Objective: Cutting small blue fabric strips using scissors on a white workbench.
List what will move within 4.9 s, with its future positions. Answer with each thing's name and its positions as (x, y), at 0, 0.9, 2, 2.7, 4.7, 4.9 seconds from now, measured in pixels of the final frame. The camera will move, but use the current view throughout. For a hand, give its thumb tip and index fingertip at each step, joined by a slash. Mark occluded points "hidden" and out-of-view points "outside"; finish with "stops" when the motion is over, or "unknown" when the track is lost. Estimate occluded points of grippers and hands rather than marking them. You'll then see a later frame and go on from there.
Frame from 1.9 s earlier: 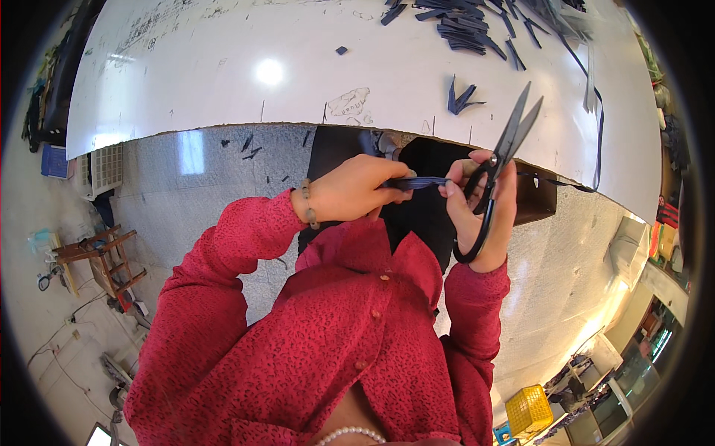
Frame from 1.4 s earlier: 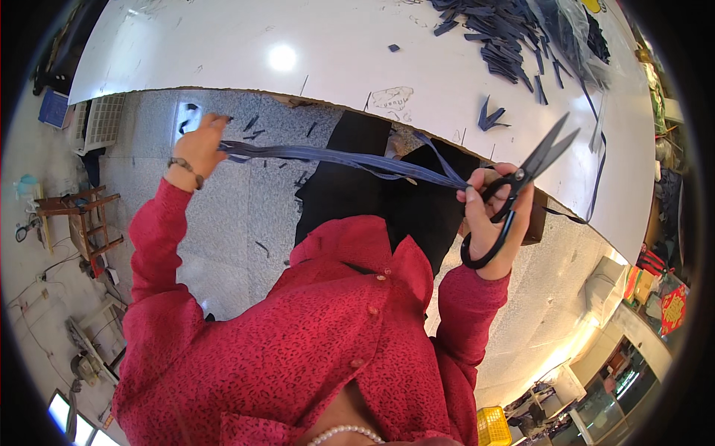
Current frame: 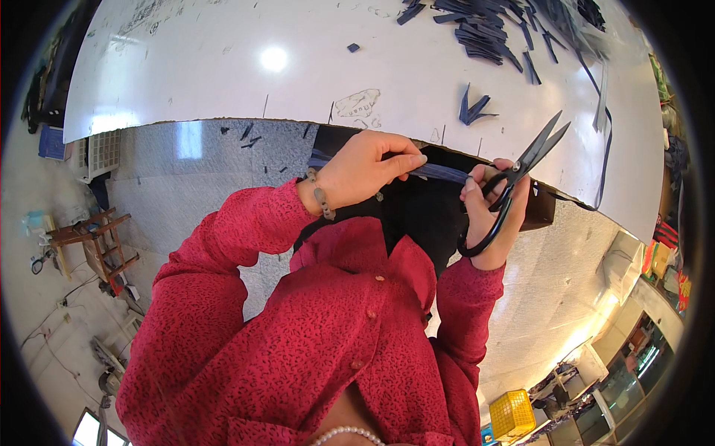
black-handled scissors: (514, 175) (514, 160) (461, 186) (447, 221) (502, 180) (506, 179)
bundle of long blue fabric strips: (436, 172) (452, 151) (446, 141) (444, 142) (442, 179) (447, 178)
left hand: (415, 166)/(419, 168) (432, 143)/(424, 138) (430, 139)/(421, 138) (427, 136)/(418, 137) (431, 173)/(429, 173) (437, 174)/(436, 173)
right hand: (469, 183)/(496, 164) (480, 163)/(506, 153) (440, 188)/(438, 189) (432, 233)/(426, 217) (455, 184)/(483, 166) (459, 183)/(487, 164)

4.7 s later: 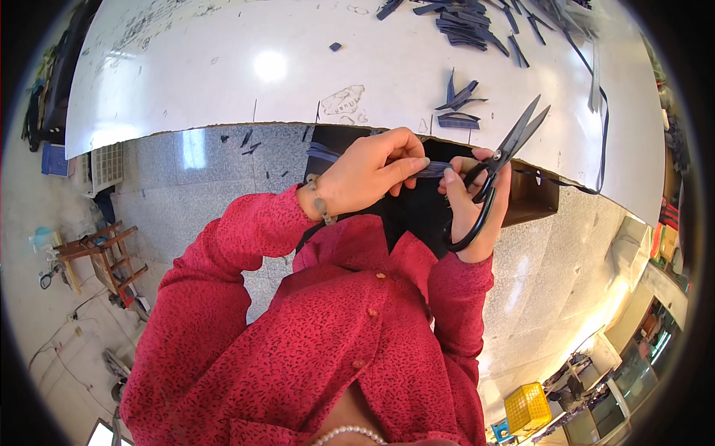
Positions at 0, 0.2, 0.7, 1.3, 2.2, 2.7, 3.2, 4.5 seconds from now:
black-handled scissors: (494, 165) (498, 164) (494, 162) (539, 128) (537, 106) stops
bundle of long blue fabric strips: (433, 169) (439, 168) (443, 160) (416, 146) (435, 147) (432, 158) (434, 163) (427, 161)
left hand: (422, 164)/(420, 164) (427, 164)/(427, 164) (433, 158)/(437, 161) (410, 136)/(430, 150) (424, 154)/(432, 154) (421, 161)/(427, 161) (419, 169)/(426, 167) (411, 166)/(418, 160)
right hand: (447, 173)/(475, 153) (451, 172)/(479, 151) (445, 170)/(474, 150) (531, 146)/(552, 126) (441, 163)/(440, 162) (439, 172)/(450, 160) (434, 173)/(454, 154) (438, 167)/(448, 165)

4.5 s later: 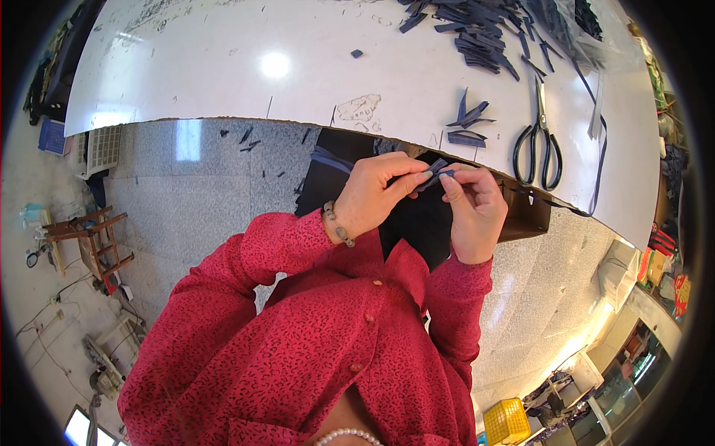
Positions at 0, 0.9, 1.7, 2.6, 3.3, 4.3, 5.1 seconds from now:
black-handled scissors: (541, 129) (541, 129) (541, 129) (541, 129) (541, 129) (539, 132) (439, 227)
bundle of long blue fabric strips: (433, 174) (436, 169) (439, 175) (440, 167) (441, 155) stops
left hand: (418, 178)/(424, 172) (423, 176)/(422, 173) (421, 181)/(431, 176) (408, 165)/(414, 162) (423, 148)/(417, 148) stops
right hand: (444, 181)/(454, 180) (447, 173)/(456, 165) (447, 182)/(465, 171) (461, 174)/(476, 171) (466, 164)/(479, 161) (535, 163)/(552, 145) (422, 257)/(426, 223)

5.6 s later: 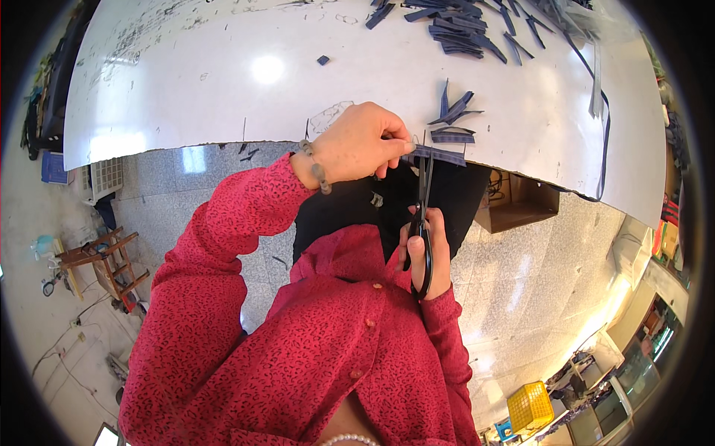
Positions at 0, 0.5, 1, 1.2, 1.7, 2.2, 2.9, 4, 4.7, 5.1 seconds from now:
black-handled scissors: (422, 223) (424, 207) (434, 210) (483, 220) (526, 195) (523, 196) (518, 189) (511, 189) (510, 181) (461, 199)
bundle of long blue fabric strips: (431, 154) (429, 150) (413, 141) (442, 171) (466, 171) (447, 189) (442, 182) (445, 187) (442, 155) (437, 151)
left hand: (408, 146)/(402, 155) (409, 146)/(403, 154) (403, 140)/(401, 147) (432, 160)/(429, 166) (455, 164)/(455, 170) (427, 184)/(427, 187) (427, 198)/(443, 166) (414, 184)/(425, 178) (418, 152)/(411, 146) (416, 148)/(410, 143)
right hand: (408, 236)/(412, 215) (402, 212)/(421, 203) (415, 222)/(432, 203) (476, 246)/(466, 208) (477, 198)/(508, 176) (474, 196)/(503, 177) (471, 193)/(502, 173) (464, 195)/(496, 174) (476, 174)/(504, 164) (436, 205)/(450, 192)

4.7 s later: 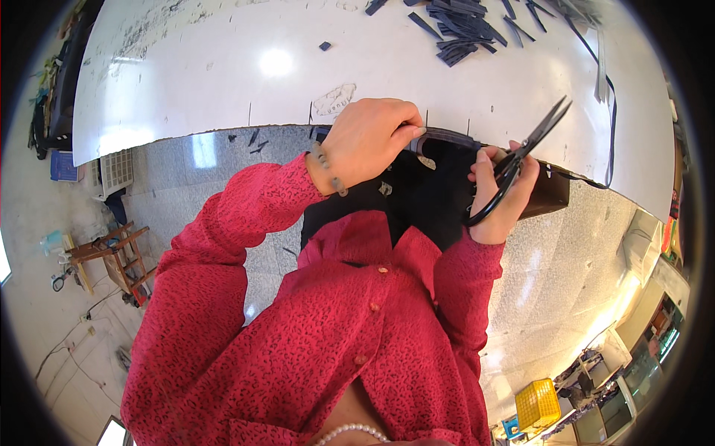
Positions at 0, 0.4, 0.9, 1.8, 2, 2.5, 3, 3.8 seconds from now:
black-handled scissors: (514, 162) (465, 180) (445, 184) (431, 210) (430, 205) (430, 187) (458, 188) (515, 166)
bundle of long blue fabric strips: (445, 136) (440, 132) (435, 130) (434, 128) (437, 128) (433, 129) (408, 136) (424, 162)
left hand: (420, 132)/(414, 127) (419, 129)/(413, 125) (413, 127)/(406, 125) (414, 124)/(407, 123) (415, 124)/(408, 124) (416, 124)/(410, 121) (416, 140)/(414, 141) (408, 169)/(406, 158)
right hand: (480, 155)/(508, 146) (440, 186)/(455, 174) (428, 184)/(433, 178) (415, 222)/(420, 207) (411, 212)/(417, 201) (411, 188)/(419, 188) (426, 194)/(440, 179) (471, 168)/(497, 150)

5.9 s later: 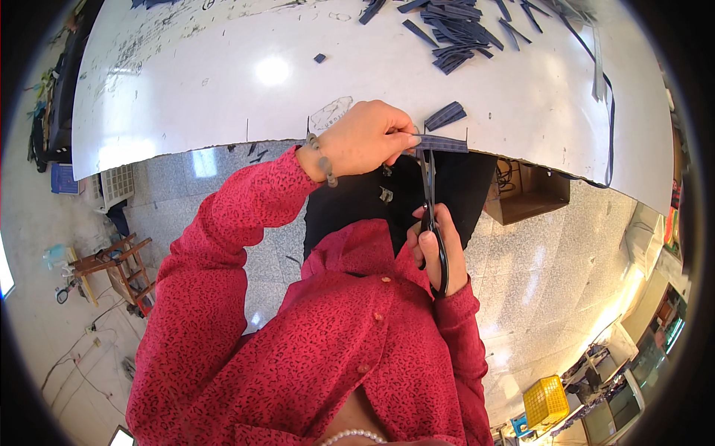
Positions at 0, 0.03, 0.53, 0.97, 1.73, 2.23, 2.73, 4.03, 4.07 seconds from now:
black-handled scissors: (431, 221) (431, 221) (432, 208) (433, 199) (514, 183) (511, 170) (511, 173) stops
bundle of long blue fabric strips: (433, 143) (433, 143) (432, 144) (417, 143) (406, 114) (462, 170) (454, 168) stops
stack of short blue fabric strips: (445, 116) (445, 116) (445, 116) (445, 116) (435, 82) (426, 70) stops
left hand: (414, 139)/(404, 151) (414, 139)/(403, 151) (414, 140)/(404, 152) (415, 139)/(403, 150) (451, 70)/(445, 81) (449, 174)/(447, 174) (441, 161)/(446, 164) (436, 174)/(443, 163) (436, 174)/(444, 163)
right hand: (416, 233)/(419, 218) (416, 232)/(418, 218) (413, 215)/(420, 206) (416, 198)/(422, 202) (490, 194)/(495, 173) (461, 181)/(491, 154) (458, 185)/(491, 158) (458, 182)/(498, 158) (457, 182)/(497, 158)

